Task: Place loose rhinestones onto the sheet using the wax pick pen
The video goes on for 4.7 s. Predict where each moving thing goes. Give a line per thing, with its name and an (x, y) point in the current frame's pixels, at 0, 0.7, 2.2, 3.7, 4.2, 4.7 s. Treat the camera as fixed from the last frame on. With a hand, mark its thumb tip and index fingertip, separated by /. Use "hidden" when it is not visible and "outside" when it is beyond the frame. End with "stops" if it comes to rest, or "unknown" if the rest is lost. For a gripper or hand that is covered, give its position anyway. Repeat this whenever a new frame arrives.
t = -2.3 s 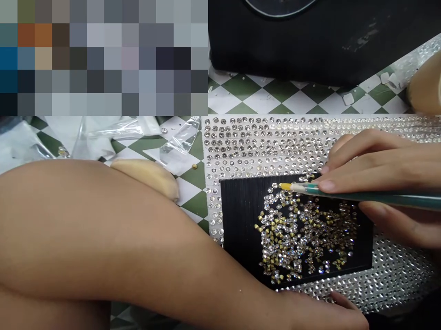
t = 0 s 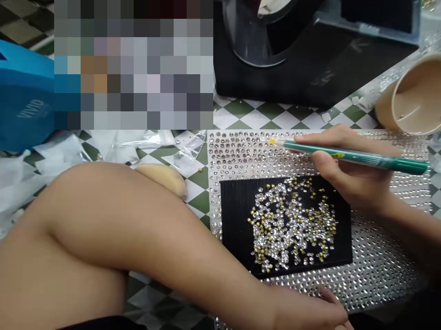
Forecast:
green wax pick pen with yellow tip: (348, 156) (354, 193) (354, 163) (343, 152) (349, 186) (348, 172)
left hand: (269, 249)/(279, 247) outside/(336, 329) (222, 202)/(250, 189) stops
right hand: (309, 156)/(295, 143) (315, 189)/(297, 198) (320, 164)/(305, 148) (319, 151)/(303, 138) (326, 186)/(306, 190) unknown

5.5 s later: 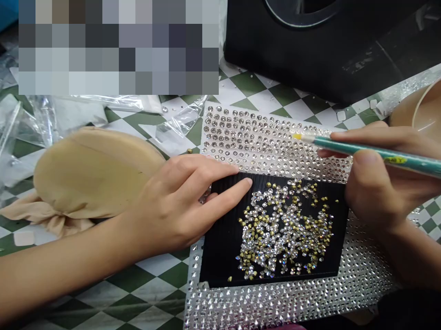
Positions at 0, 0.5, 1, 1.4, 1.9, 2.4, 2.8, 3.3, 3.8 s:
green wax pick pen with yellow tip: (376, 154) (376, 201) (382, 177) (387, 158) (375, 214) (388, 158) (389, 158) (386, 154) (375, 210)
right hand: (354, 155)/(341, 139) (335, 192)/(318, 190) unknown

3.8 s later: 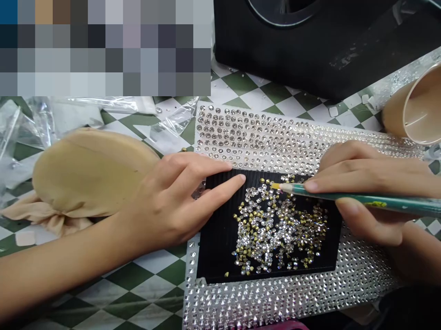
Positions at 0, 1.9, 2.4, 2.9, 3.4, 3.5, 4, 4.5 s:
green wax pick pen with yellow tip: (362, 200) outside (397, 191) (384, 196) (385, 158) (385, 151) (388, 152) (376, 192)
left hand: (208, 193)/(239, 181) (206, 189)/(247, 181) (201, 190)/(247, 176) (202, 189)/(237, 179) (204, 188)/(236, 180) (203, 189)/(236, 180) (202, 189)/(235, 180) (204, 185)/(236, 178)
right hand: (336, 194)/(310, 194) (406, 150)/(411, 111) (341, 183)/(333, 181) (344, 190)/(332, 190) unknown

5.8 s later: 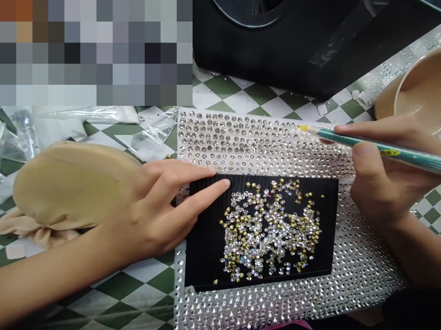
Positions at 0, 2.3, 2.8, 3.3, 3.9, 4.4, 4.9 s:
green wax pick pen with yellow tip: (378, 149) hidden (381, 204) (376, 188) (375, 205) (382, 220) (400, 167)
left hand: (193, 196)/(225, 186) (191, 196)/(222, 187) (190, 197)/(228, 185) (187, 200)/(226, 184) (186, 197)/(231, 182) (184, 195)/(231, 180) (188, 194)/(235, 181)

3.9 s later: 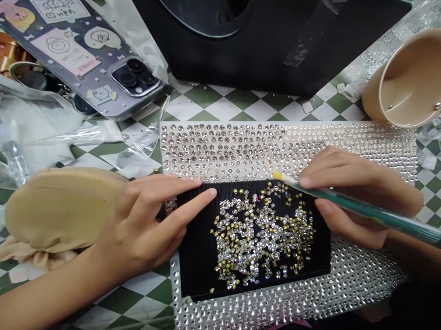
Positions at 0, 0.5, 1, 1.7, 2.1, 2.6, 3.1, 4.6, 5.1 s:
green wax pick pen with yellow tip: (358, 207) (368, 221) (383, 164) (370, 150) (371, 147) (356, 199) hidden (347, 214) (360, 176)
right hand: (312, 198)/(301, 193) (319, 205)/(304, 215) (343, 154)/(321, 151) (319, 141)/(317, 142) (323, 140)/(313, 132) (287, 203)/(287, 187) unknown

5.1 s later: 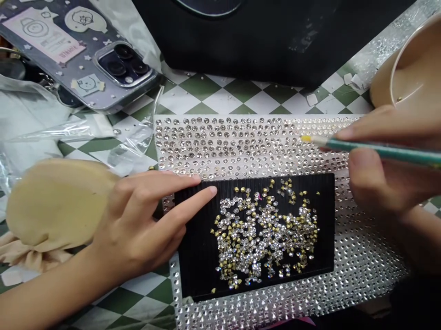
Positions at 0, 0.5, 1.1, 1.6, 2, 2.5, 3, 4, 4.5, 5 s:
green wax pick pen with yellow tip: (371, 171) (382, 136) (384, 136) (384, 189) (368, 207) (368, 205) (381, 138) (391, 143) (396, 192) (426, 190)
left hand: (177, 206)/(218, 189) (178, 206)/(217, 188) (177, 206)/(218, 189) (176, 205)/(218, 190) (174, 206)/(216, 191) (174, 204)/(217, 188) (176, 205)/(217, 189) (173, 204)/(218, 190) (174, 200)/(207, 187) (172, 203)/(212, 189)

